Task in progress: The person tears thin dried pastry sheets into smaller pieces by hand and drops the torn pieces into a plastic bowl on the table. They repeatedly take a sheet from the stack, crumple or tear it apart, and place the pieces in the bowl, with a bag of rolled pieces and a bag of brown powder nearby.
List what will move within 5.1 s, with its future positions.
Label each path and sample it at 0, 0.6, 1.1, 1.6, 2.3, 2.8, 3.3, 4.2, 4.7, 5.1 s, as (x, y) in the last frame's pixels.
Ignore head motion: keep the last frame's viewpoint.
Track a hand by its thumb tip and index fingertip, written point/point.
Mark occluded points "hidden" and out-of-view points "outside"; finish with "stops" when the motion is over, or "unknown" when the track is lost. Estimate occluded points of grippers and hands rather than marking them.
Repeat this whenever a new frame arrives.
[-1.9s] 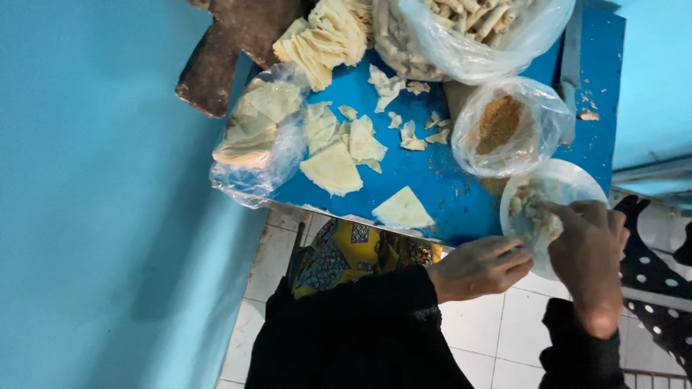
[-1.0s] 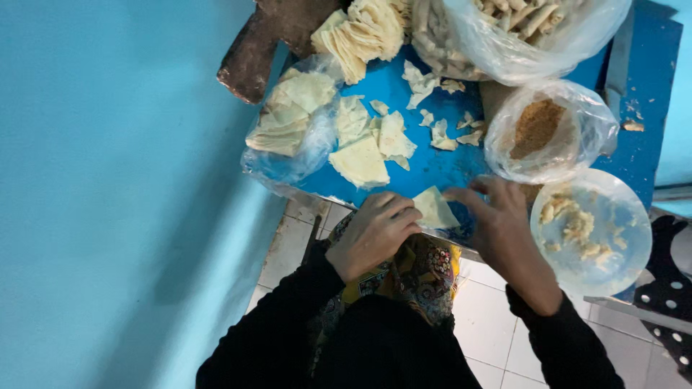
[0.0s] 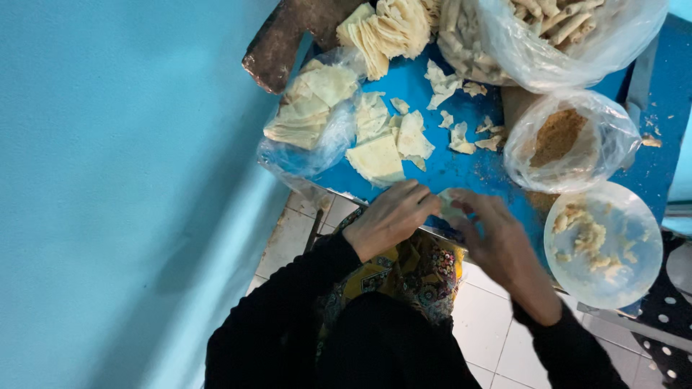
thin triangular pastry sheet: (448, 205) (445, 206) (447, 206) (446, 206) (440, 205) (438, 206) (448, 206) (457, 219) (457, 220) (451, 216)
left hand: (423, 208)/(432, 205) (422, 207)/(431, 205) (439, 217)/(430, 208) (429, 219)/(431, 206) (430, 231)/(437, 221) (421, 241)/(433, 223) (431, 212)/(436, 204) (420, 221)/(441, 211) (434, 217)/(426, 212) (431, 215)/(425, 214)
right hand: (460, 215)/(456, 191) (456, 214)/(464, 189) (457, 212)/(466, 189) (456, 214)/(466, 191) (454, 213)/(466, 192) (447, 223)/(462, 192) (533, 163)/(568, 141) (530, 133)/(552, 111) (528, 175)/(562, 149) (464, 234)/(460, 218)

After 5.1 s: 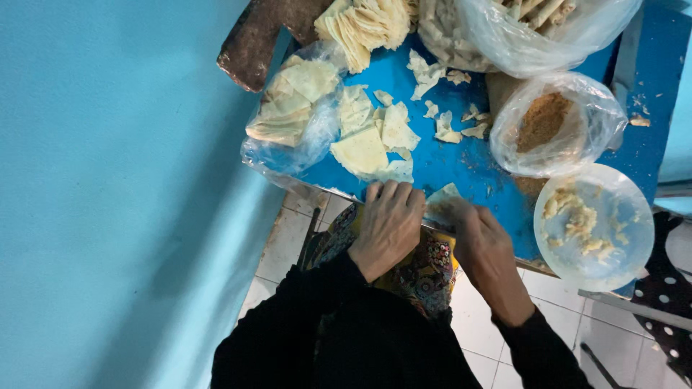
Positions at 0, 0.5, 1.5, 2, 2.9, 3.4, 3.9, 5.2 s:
thin triangular pastry sheet: (442, 204) (449, 206) (453, 196) (453, 197) (451, 194) (450, 192) hidden hidden
translucent lacy pastry sheet: (397, 172) (397, 172) (397, 172) (397, 172) (397, 172) (397, 172) (406, 180) (379, 91)
left hand: (422, 205)/(416, 204) (433, 211)/(430, 209) (435, 208)/(443, 200) (435, 213)/(438, 205) (434, 213)/(434, 206) (447, 200)/(442, 157) (401, 195)/(402, 189) (368, 161)/(348, 147)
right hand: (456, 222)/(451, 206) (473, 212)/(479, 192) (450, 216)/(464, 181) (456, 213)/(464, 182) (458, 214)/(464, 184) (460, 213)/(467, 162) (561, 98)/(608, 47) (408, 173)/(417, 121)

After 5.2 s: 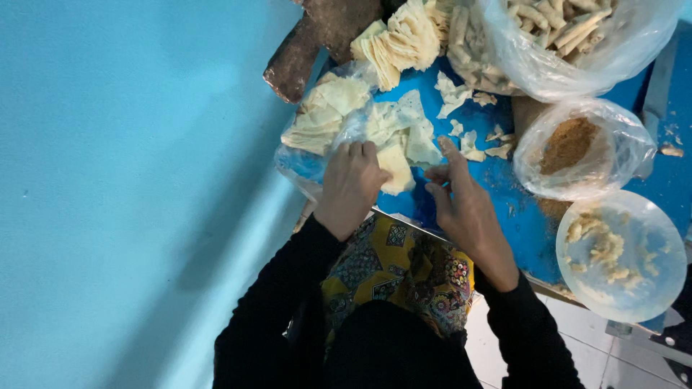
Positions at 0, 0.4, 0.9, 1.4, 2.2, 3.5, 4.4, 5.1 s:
small stack of triangular pastry sheets: (393, 169) (404, 172) (414, 204) (417, 185) (398, 174) (389, 176) stops
thin triangular pastry sheet: hidden hidden hidden hidden (501, 195) (462, 224) (463, 222) (471, 223)
left hand: (391, 175)/(373, 160) (389, 182)/(397, 159) (380, 158)/(399, 148) (399, 177)/(414, 168) (404, 187)/(398, 155) (544, 270)/(553, 263) (439, 245)/(451, 234) (440, 243)/(452, 233)
right hand: (430, 188)/(443, 139) (408, 182)/(426, 124) (429, 200)/(437, 145) (422, 203)/(436, 155) (499, 213)/(529, 176) (604, 278)/(592, 261) (493, 235)/(494, 219) (545, 148)/(553, 136)

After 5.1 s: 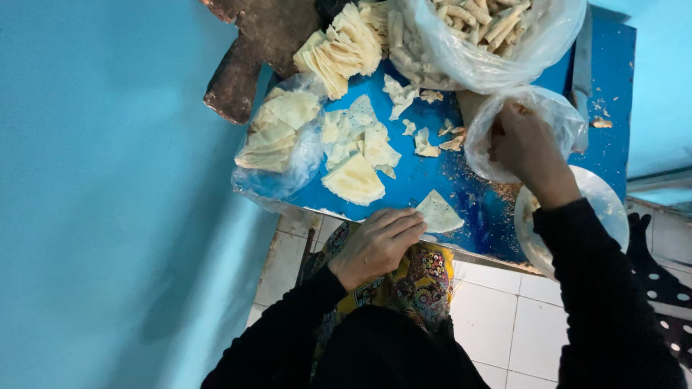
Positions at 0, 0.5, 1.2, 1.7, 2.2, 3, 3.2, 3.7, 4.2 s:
thin triangular pastry sheet: (438, 214) (436, 213) (434, 215) (439, 215) (432, 207) (436, 207) (439, 200) (436, 211) (430, 208)
left hand: (411, 238)/(422, 226) (414, 222)/(404, 217) (417, 220)/(407, 221) (424, 235)/(430, 220) (417, 228)/(426, 219) (420, 207)/(422, 210) (427, 208)/(427, 197) (421, 219)/(418, 215) (425, 230)/(411, 206)
right hand: (494, 133)/(499, 121) (505, 129)/(522, 120) (459, 220)/(463, 211) (459, 217)/(462, 201) (441, 238)/(448, 209) (441, 213)/(442, 186) (447, 208)/(443, 182) (444, 219)/(445, 186) (443, 236)/(441, 200)

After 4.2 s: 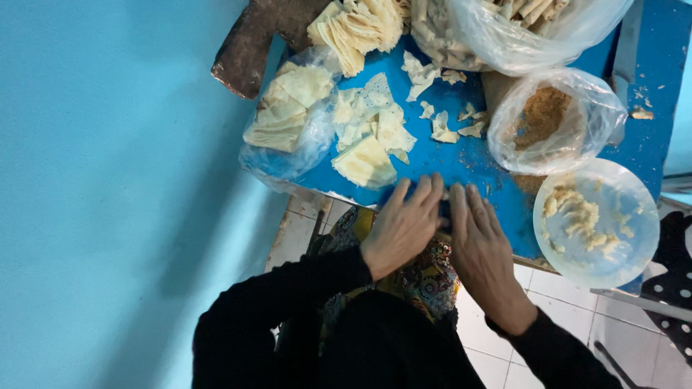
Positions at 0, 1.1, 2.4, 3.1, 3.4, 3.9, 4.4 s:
left hand: (439, 218)/(425, 192) (361, 192)/(366, 170) (411, 224)/(422, 210) (413, 225)/(422, 211) (416, 226)/(423, 211) (420, 208)/(410, 202) (420, 205)/(410, 202)
right hand: (457, 225)/(458, 188) (387, 165)/(392, 121) (462, 203)/(431, 178) (558, 140)/(541, 130) (511, 119)/(521, 102) (464, 188)/(471, 179) (468, 213)/(468, 198)

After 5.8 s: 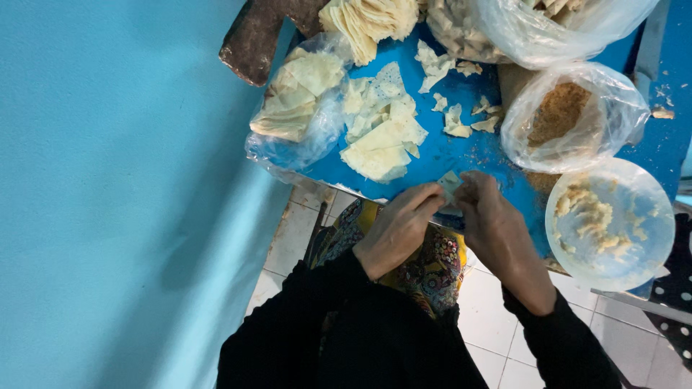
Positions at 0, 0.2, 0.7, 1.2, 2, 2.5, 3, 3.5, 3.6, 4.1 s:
left hand: (428, 211)/(443, 198) (422, 213)/(437, 200) (432, 215)/(440, 201) (443, 196)/(442, 186) (433, 184)/(433, 188) (437, 193)/(439, 181) (429, 199)/(434, 188) (426, 213)/(422, 196) (429, 211)/(418, 195) (387, 195)/(382, 170)
right hand: (463, 201)/(469, 178) (461, 202)/(471, 179) (458, 218)/(463, 185) (456, 194)/(454, 164) (454, 194)/(458, 157) (457, 192)/(466, 166) (461, 198)/(462, 173) (461, 216)/(461, 186) (459, 212)/(460, 181) (460, 179)/(466, 139)

